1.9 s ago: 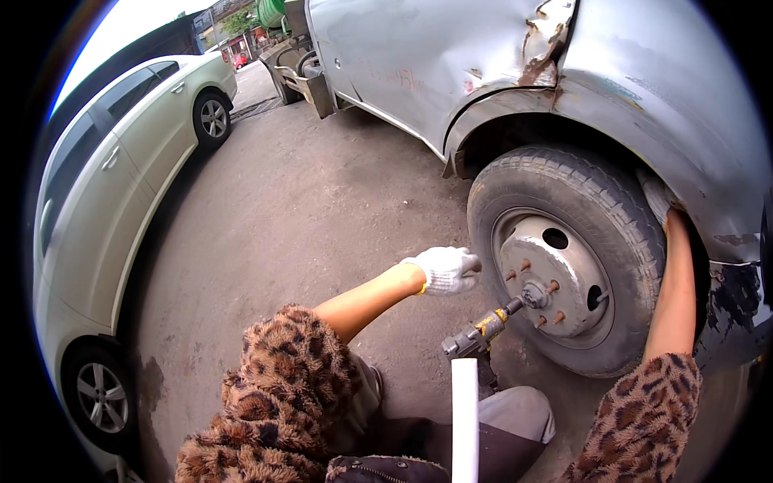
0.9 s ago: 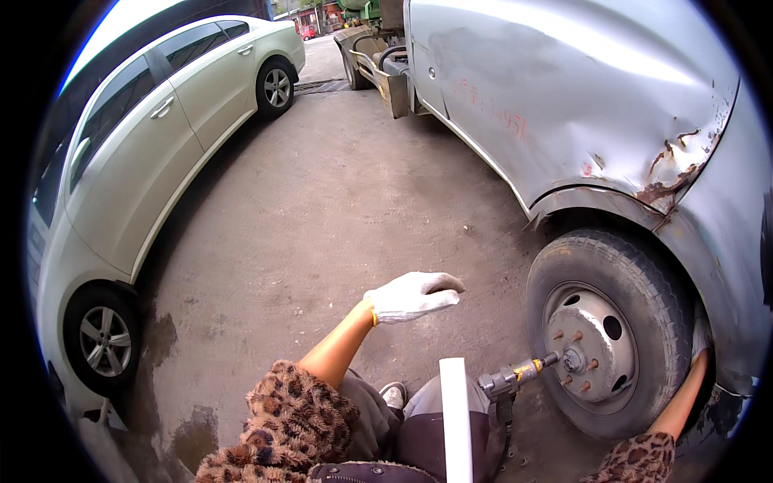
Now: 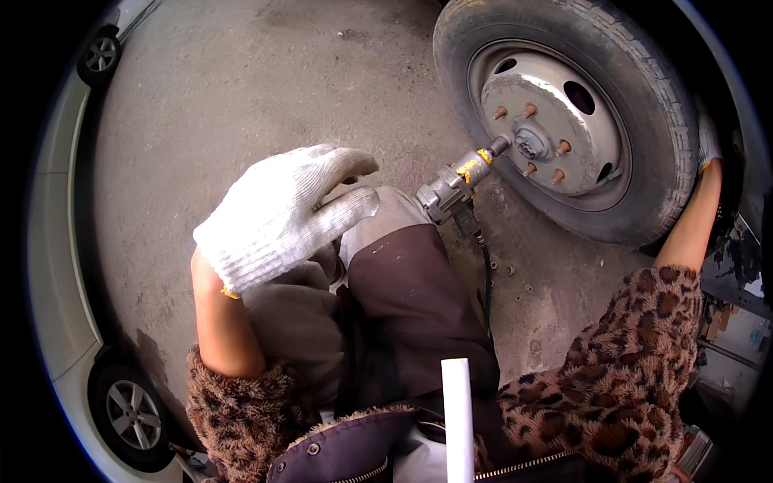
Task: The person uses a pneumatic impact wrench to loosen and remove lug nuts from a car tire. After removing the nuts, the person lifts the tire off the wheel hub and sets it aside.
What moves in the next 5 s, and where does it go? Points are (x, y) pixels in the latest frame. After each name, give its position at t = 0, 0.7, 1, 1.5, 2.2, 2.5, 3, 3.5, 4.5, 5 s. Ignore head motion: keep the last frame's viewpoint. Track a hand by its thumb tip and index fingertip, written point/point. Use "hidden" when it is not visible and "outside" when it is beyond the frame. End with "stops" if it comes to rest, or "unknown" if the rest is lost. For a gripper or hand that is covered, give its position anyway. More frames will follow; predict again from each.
white cigarette: (458, 420) (458, 420) (458, 420) (458, 420) (458, 420) (458, 420) (458, 420) (480, 406) (313, 196) (314, 200)
left hand: (368, 203)/(363, 167) (401, 223)/(396, 190) (406, 222)/(397, 195) (406, 222)/(400, 190) (408, 224)/(403, 189) (410, 223)/(402, 192) (455, 234)/(456, 116) (505, 305)/(533, 190) (311, 201)/(331, 181) (316, 204)/(330, 185)

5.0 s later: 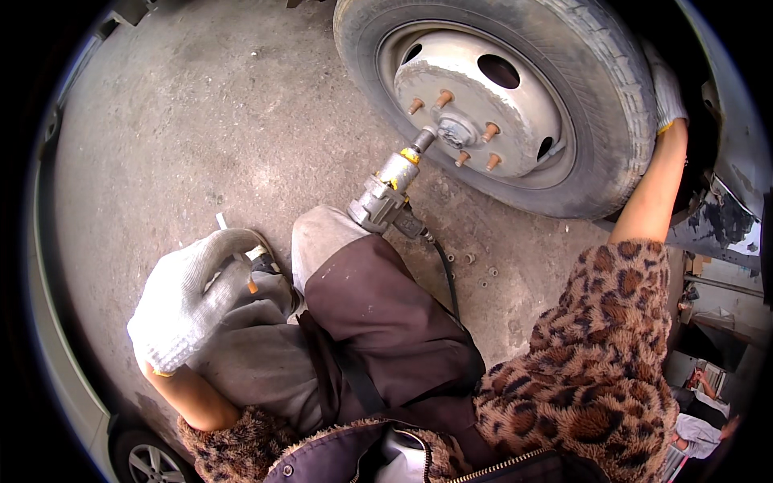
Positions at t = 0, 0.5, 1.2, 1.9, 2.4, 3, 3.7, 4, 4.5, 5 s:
white cigarette: (238, 254) (241, 260) (235, 266) (234, 266) (230, 267) (231, 266) (233, 270) stops
truck tire on steel rim: (484, 103) (484, 100) (483, 95) (482, 94) (483, 94) (486, 95) (483, 93) (487, 94) (485, 93) (472, 89)
left hand: (230, 270)/(241, 244) (237, 279)/(245, 250) (238, 283)/(242, 257) (234, 287)/(240, 259) (234, 287)/(237, 261) (236, 286)/(238, 258) (238, 289)/(237, 266) (240, 293)/(239, 268) (239, 294)/(240, 269) (237, 296)/(234, 274)
right hand: (646, 41)/(634, 37) (645, 37)/(634, 35) (631, 33)/(626, 35) (629, 34)/(621, 38) (628, 35)/(624, 35) (628, 42)/(625, 34) (625, 33)/(621, 30) (628, 40)/(621, 29) (623, 38)/(626, 34) (610, 31)/(616, 26)

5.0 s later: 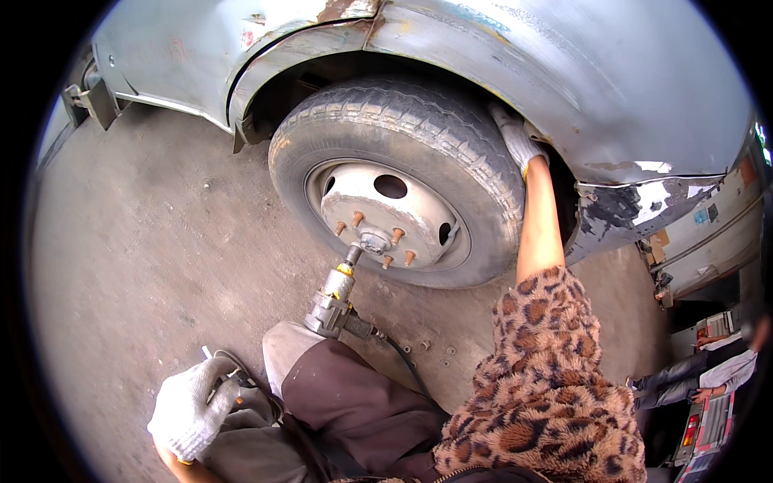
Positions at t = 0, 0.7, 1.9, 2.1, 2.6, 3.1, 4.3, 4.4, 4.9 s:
truck tire on steel rim: (393, 200) (401, 199) stops
right hand: (492, 106)/(500, 96) (497, 115)/(506, 105) (508, 113)/(514, 105) (505, 112)/(513, 104) unknown

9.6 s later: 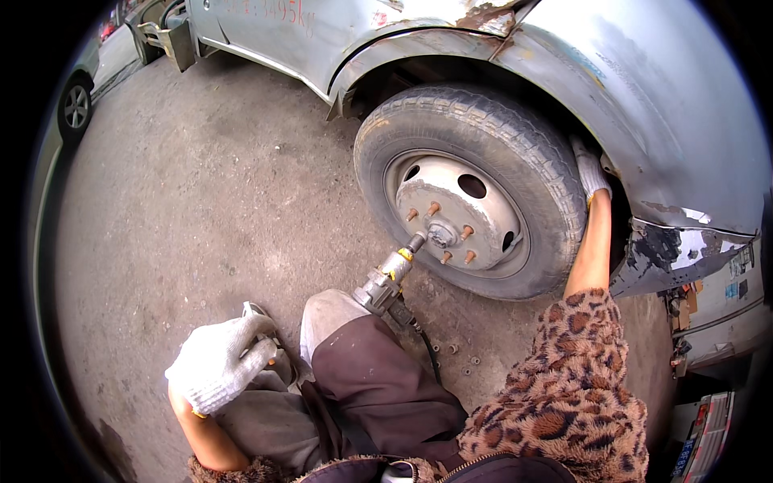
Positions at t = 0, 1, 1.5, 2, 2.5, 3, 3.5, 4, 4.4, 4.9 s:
white cigarette: (260, 333) (310, 312) (366, 350) (385, 351) (360, 363) stops
truck tire on steel rim: (466, 200) (480, 206) (480, 207) (481, 213) (482, 212) (478, 210) (474, 208) stops
left hand: (268, 349)/(266, 330) (305, 345)/(308, 286) (331, 435)/(379, 328) (326, 423)/(386, 298) (300, 318)/(322, 198) (316, 224)/(319, 183) (335, 248)/(344, 215) (361, 321)/(357, 297) (352, 323)/(346, 298) (350, 319)/(344, 292)
right hand: (571, 136)/(578, 136) (599, 144)/(598, 142) (609, 143)/(606, 136) (612, 147)/(610, 138) (606, 158)/(606, 146) unknown

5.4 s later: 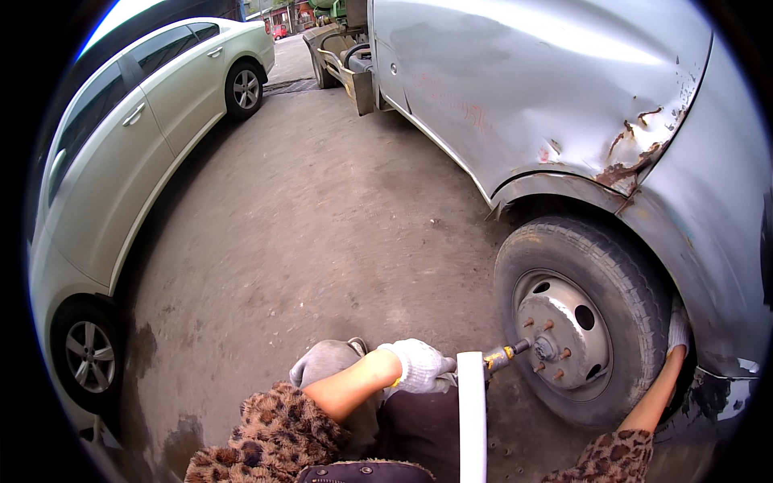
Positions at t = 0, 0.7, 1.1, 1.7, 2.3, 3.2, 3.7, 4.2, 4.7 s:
left hand: (447, 386)/(450, 370) (436, 388)/(441, 366) (440, 389)/(438, 370) (449, 404)/(448, 383) (452, 408)/(451, 388) stops
right hand: (679, 297)/(687, 288) (680, 284)/(690, 277) (684, 287)/(691, 282) (682, 258)/(696, 250) (677, 257)/(694, 244) (671, 243)/(685, 232) (669, 241)/(682, 229) (667, 238)/(680, 228) (666, 235)/(677, 226)

